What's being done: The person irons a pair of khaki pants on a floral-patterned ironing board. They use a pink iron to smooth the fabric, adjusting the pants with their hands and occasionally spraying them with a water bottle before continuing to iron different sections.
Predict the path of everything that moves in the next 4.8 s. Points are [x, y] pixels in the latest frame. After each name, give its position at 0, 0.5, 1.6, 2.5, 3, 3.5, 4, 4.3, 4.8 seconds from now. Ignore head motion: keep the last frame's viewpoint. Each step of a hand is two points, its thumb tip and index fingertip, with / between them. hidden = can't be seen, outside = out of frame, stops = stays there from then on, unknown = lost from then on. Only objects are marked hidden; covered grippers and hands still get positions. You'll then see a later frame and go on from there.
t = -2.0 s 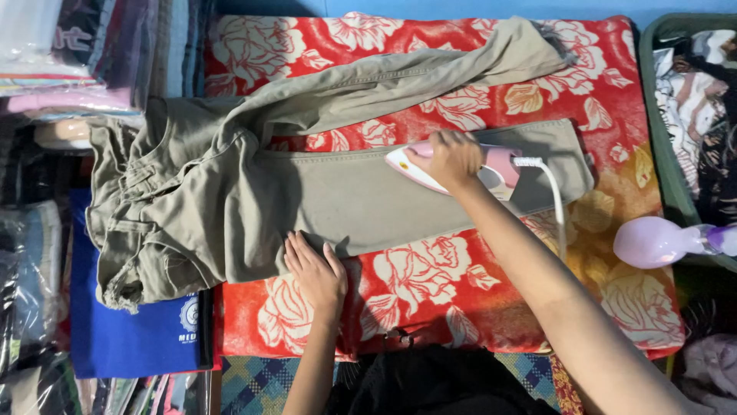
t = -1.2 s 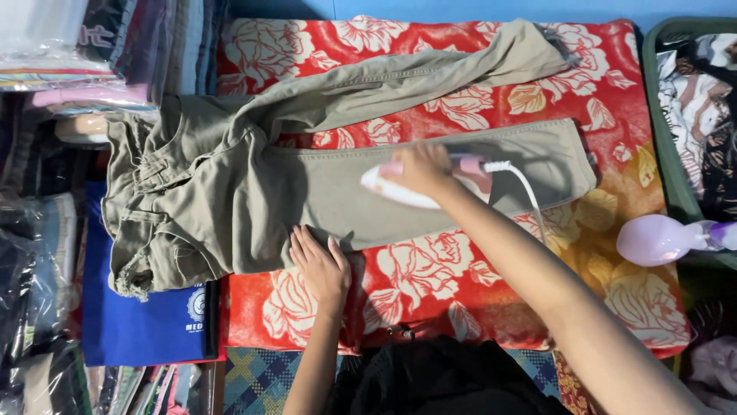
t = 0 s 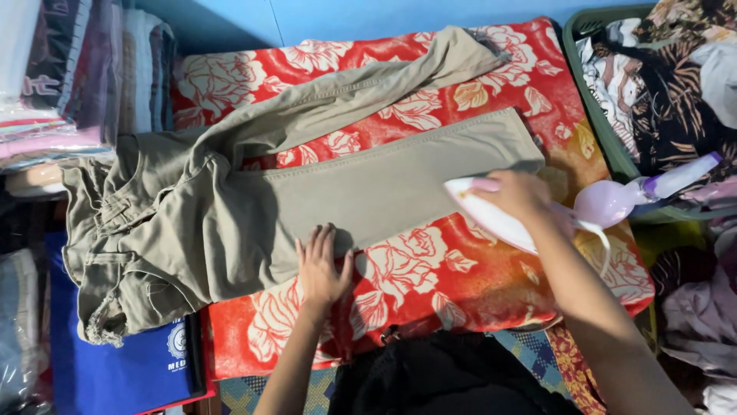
pink and white iron: [507, 214] [546, 216] [564, 232] [499, 167] [417, 138] [418, 146] [411, 149] [410, 159] [467, 206]
left hand: [351, 254]/[335, 231] [299, 171]/[301, 170] [234, 176]/[220, 172] [381, 205]/[348, 179] [380, 206]/[332, 186] [369, 203]/[329, 188] [363, 209]/[329, 190] stops
right hand: [471, 192]/[484, 184] [517, 184]/[543, 183] [248, 303]/[241, 292] [475, 171]/[476, 144] [388, 143]/[412, 135] [391, 164]/[413, 148] [383, 148]/[386, 131] [381, 143]/[381, 124] [449, 185]/[455, 164]

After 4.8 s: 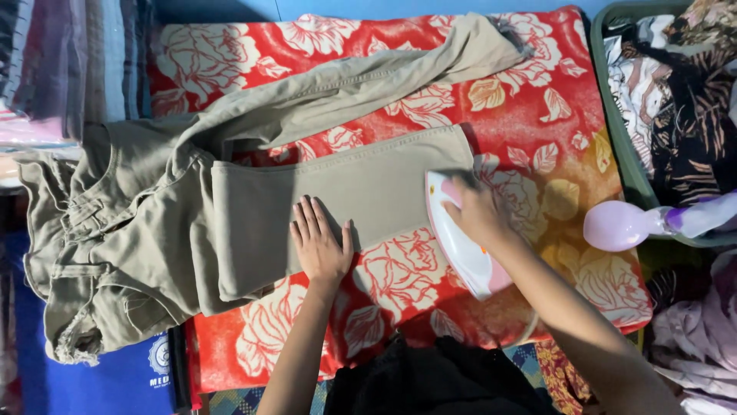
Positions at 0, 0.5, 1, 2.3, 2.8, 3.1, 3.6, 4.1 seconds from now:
pink and white iron: [464, 234] [519, 212] [447, 147] [472, 153] [477, 153] [408, 194] [414, 177] [400, 177]
left hand: [349, 225]/[313, 201] [348, 225]/[312, 202] [357, 228]/[319, 205] [374, 208]/[340, 181] [365, 211]/[335, 186] [322, 221]/[300, 196] [325, 228]/[297, 203] [321, 227]/[289, 206]
right hand: [446, 206]/[454, 181] [501, 177]/[507, 153] [427, 152]/[414, 135] [433, 161]/[437, 145] [440, 131]/[448, 124] [368, 209]/[377, 189] [388, 183]/[396, 170] [358, 162]/[372, 157]

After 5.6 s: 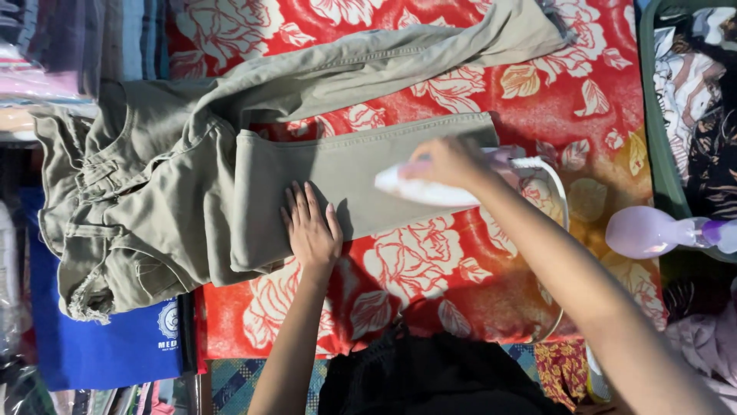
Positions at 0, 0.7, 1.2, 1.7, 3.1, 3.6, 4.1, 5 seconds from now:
pink and white iron: [444, 179] [399, 184] [477, 202] [496, 271] [496, 271] [496, 271] [504, 287] [492, 176]
khaki pants: [265, 179] [265, 179] [265, 179] [265, 179] [338, 171] [342, 171] [331, 175] [331, 175]
left hand: [332, 208]/[306, 184] [330, 207]/[304, 185] [329, 206]/[305, 184] [357, 238]/[332, 204] [346, 258]/[347, 226] [358, 260]/[359, 224] [397, 246]/[394, 216] [304, 294]/[277, 251]
right hand: [408, 178]/[413, 165] [353, 180]/[366, 164] [470, 148]/[487, 147] [470, 210]/[468, 207] unknown

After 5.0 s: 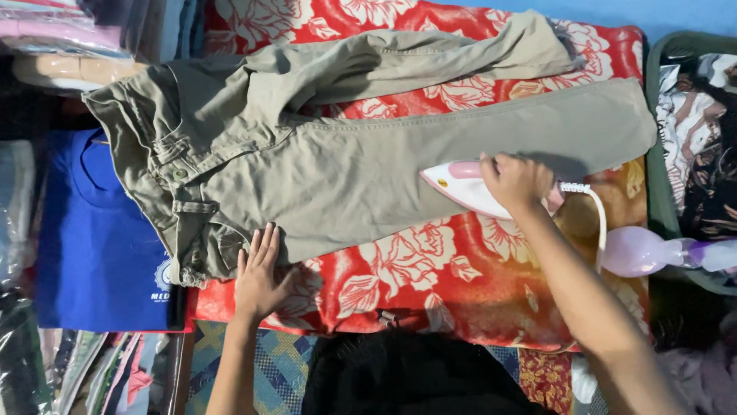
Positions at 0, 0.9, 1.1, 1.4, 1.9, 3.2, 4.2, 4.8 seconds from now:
pink and white iron: [491, 189] [492, 200] [491, 205] [490, 211] [483, 188] [455, 135] [391, 130] [514, 138]
khaki pants: [328, 161] [328, 164] [331, 165] [335, 165] [339, 164] [347, 150] stops
left hand: [298, 274]/[278, 229] [270, 243]/[213, 291] [293, 253]/[257, 268] [267, 256]/[263, 268] [271, 261]/[265, 268] [347, 148]/[325, 125] [325, 145]/[310, 120] [337, 146]/[323, 127]
right hand: [486, 157]/[504, 175] [487, 178]/[505, 190] [483, 189]/[502, 201] [480, 197]/[498, 210] [475, 160]/[496, 175] [442, 102]/[462, 114] [360, 98]/[383, 109] [513, 96]/[526, 112]

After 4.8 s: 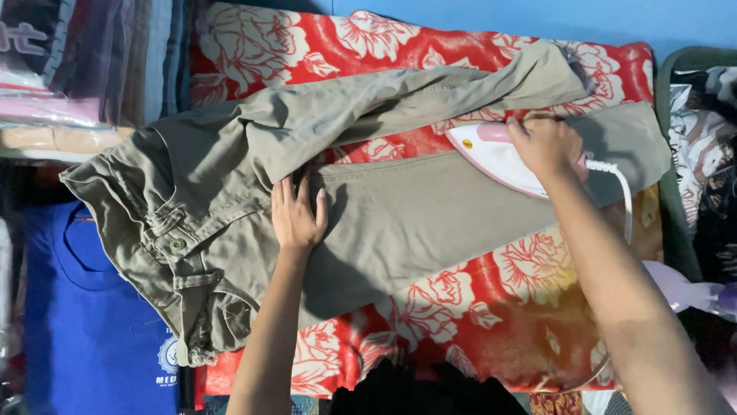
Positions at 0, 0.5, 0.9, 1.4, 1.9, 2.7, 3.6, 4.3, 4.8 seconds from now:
pink and white iron: [514, 158] [395, 167] [441, 160] [495, 194] [460, 227] [423, 244] [460, 223] [450, 227] [394, 252]
right hand: [510, 121]/[526, 135] [366, 153]/[391, 159] [418, 134]/[442, 146] [484, 167]/[509, 184] [441, 230]/[462, 232] [390, 251]/[401, 259] [437, 218]/[441, 228] [428, 225]/[433, 235] [362, 259]/[369, 268]

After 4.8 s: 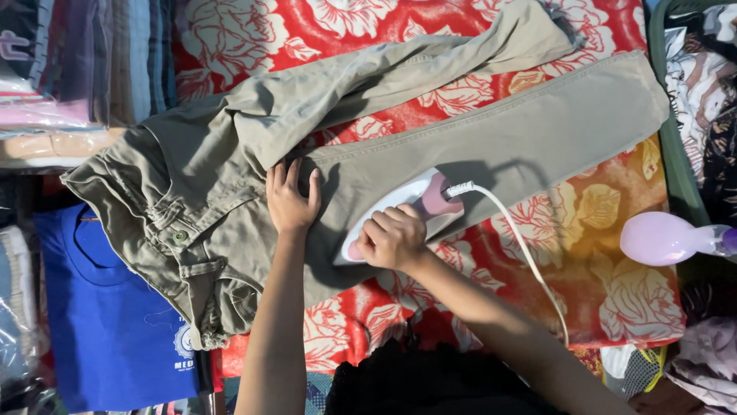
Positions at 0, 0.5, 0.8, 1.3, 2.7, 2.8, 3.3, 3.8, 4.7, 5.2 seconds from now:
pink and white iron: [398, 219] [460, 181] [443, 195] [475, 174] [410, 183] [408, 167] [403, 173] [430, 193] [435, 210] [476, 190]
left hand: [315, 172]/[300, 161] [315, 170]/[298, 159] [315, 170]/[299, 159] [317, 172]/[299, 160] [314, 173]/[298, 158] [313, 174]/[298, 161] [314, 174]/[297, 160] [312, 174]/[296, 161] [312, 173]/[295, 160] [387, 294]/[388, 273]
right hand: [367, 228]/[374, 237] [442, 169]/[444, 179] [419, 201]/[426, 208] [457, 179]/[465, 190] [363, 180]/[380, 184] [358, 147]/[377, 151] [355, 158]/[371, 163] [399, 183]/[406, 194] [399, 219]/[410, 226] [445, 189]/[459, 191]

